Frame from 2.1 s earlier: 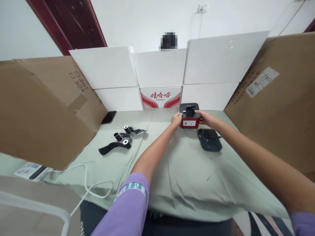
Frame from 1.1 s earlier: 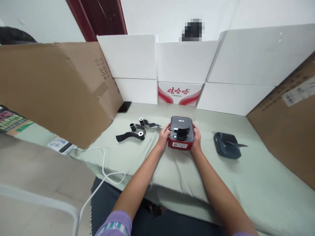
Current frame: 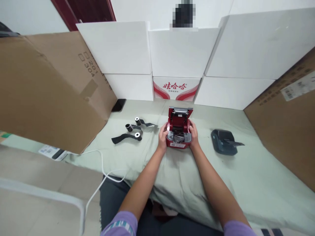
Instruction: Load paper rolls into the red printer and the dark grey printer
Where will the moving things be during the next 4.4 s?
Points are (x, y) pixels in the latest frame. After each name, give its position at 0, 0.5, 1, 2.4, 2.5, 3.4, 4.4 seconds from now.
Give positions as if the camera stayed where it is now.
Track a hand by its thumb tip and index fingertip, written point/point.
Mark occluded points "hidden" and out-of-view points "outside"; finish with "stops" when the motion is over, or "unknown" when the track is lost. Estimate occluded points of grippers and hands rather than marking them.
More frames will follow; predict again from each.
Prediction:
paper roll with crinkled black tail: (179, 132) (177, 128) (175, 120) (146, 118) stops
paper roll with grey-black tail: (138, 121) (138, 121) (138, 121) (136, 116) (144, 112) (178, 131) (178, 132)
left hand: (167, 130)/(168, 122) (177, 128)/(180, 127) (170, 122)/(173, 113) (141, 116)/(140, 112) (144, 110)/(143, 105) (181, 129)/(184, 125) (179, 111)/(180, 106)

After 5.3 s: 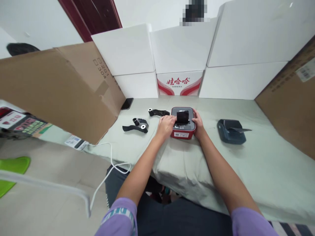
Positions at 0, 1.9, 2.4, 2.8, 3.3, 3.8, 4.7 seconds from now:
red printer with grey lid: (183, 123) (218, 105) stops
dark grey printer: (231, 132) (231, 132) (228, 133) (185, 128) stops
left hand: (173, 118)/(179, 121) (221, 112)/(213, 99) (224, 145)/(220, 122) (182, 138)/(180, 119) (182, 138)/(180, 121) stops
right hand: (191, 118)/(191, 109) (228, 98)/(225, 99) (243, 123)/(231, 123) (195, 116)/(187, 119) (197, 112)/(192, 113) (198, 112)/(194, 113) (202, 116)/(199, 116)

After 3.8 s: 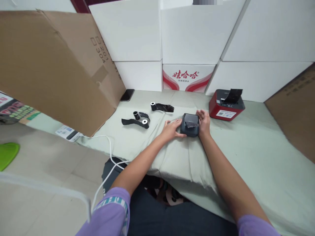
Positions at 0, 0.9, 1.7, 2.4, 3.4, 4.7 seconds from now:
paper roll with long black tail: (145, 123) (145, 123) (145, 123) (145, 123) (145, 123) (179, 114)
white paper roll with dark tail: hidden hidden (190, 119) (190, 119) (152, 106) (155, 112)
right hand: (206, 111)/(200, 111) (210, 115)/(206, 115) (205, 113)/(202, 112) (192, 121)/(192, 118) (153, 110)/(154, 105) (182, 114)/(178, 112)

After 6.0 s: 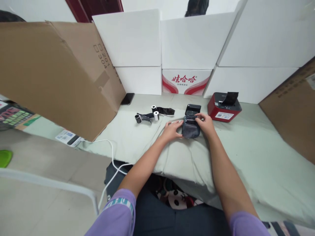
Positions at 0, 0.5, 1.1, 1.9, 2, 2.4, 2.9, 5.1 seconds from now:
dark grey printer: (191, 123) (192, 123) (192, 124) (192, 127) (192, 127) (192, 128) (189, 127) (241, 135)
left hand: (184, 137)/(184, 121) (185, 136)/(184, 121) (188, 133)/(192, 132) (184, 125)/(187, 117) (184, 124)/(187, 117) (181, 122)/(185, 116) (177, 119)/(181, 113) (218, 103)/(215, 98)
right hand: (196, 119)/(194, 116) (195, 116)/(200, 111) (199, 113)/(195, 112) (193, 120)/(192, 114) (193, 120)/(192, 114) (196, 120)/(196, 116) (185, 131)/(199, 120) (238, 98)/(229, 103)

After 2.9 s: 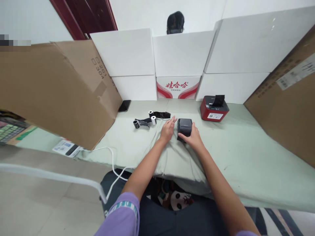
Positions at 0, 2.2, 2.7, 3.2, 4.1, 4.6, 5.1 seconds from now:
red printer with grey lid: (214, 109) (214, 108) (190, 124) (189, 123) stops
dark grey printer: (185, 128) (229, 132) stops
paper roll with grey-black tail: hidden hidden hidden (188, 116) (187, 119) (150, 122) (147, 130)
left hand: (173, 122)/(176, 116) (209, 105)/(205, 101) (179, 122)/(179, 116) (178, 122)/(175, 113) (188, 119)/(189, 120) (154, 124)/(151, 119) (142, 126)/(137, 124)
right hand: (181, 133)/(193, 122) (225, 100)/(218, 105) (200, 116)/(193, 120) (200, 109)/(196, 112) stops

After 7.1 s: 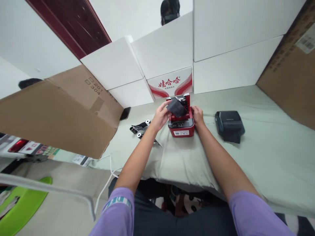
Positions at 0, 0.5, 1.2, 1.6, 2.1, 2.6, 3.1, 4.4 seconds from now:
paper roll with crinkled black tail: (173, 107) (180, 116) (182, 117) (182, 119) (184, 120) (181, 123) (178, 125) (181, 118)
left hand: (173, 106)/(173, 103) (175, 114)/(179, 112) (175, 112)/(178, 110) (174, 116)/(179, 117) (178, 121)/(183, 120) (174, 126)/(177, 123) (178, 130)/(177, 120) (179, 133)/(177, 117)
right hand: (191, 105)/(190, 108) (191, 105)/(190, 108) (191, 105)/(191, 109) (191, 105)/(191, 108) (193, 103)/(190, 100) (192, 104)/(190, 106) (189, 111)/(188, 103) (189, 112)/(188, 106)

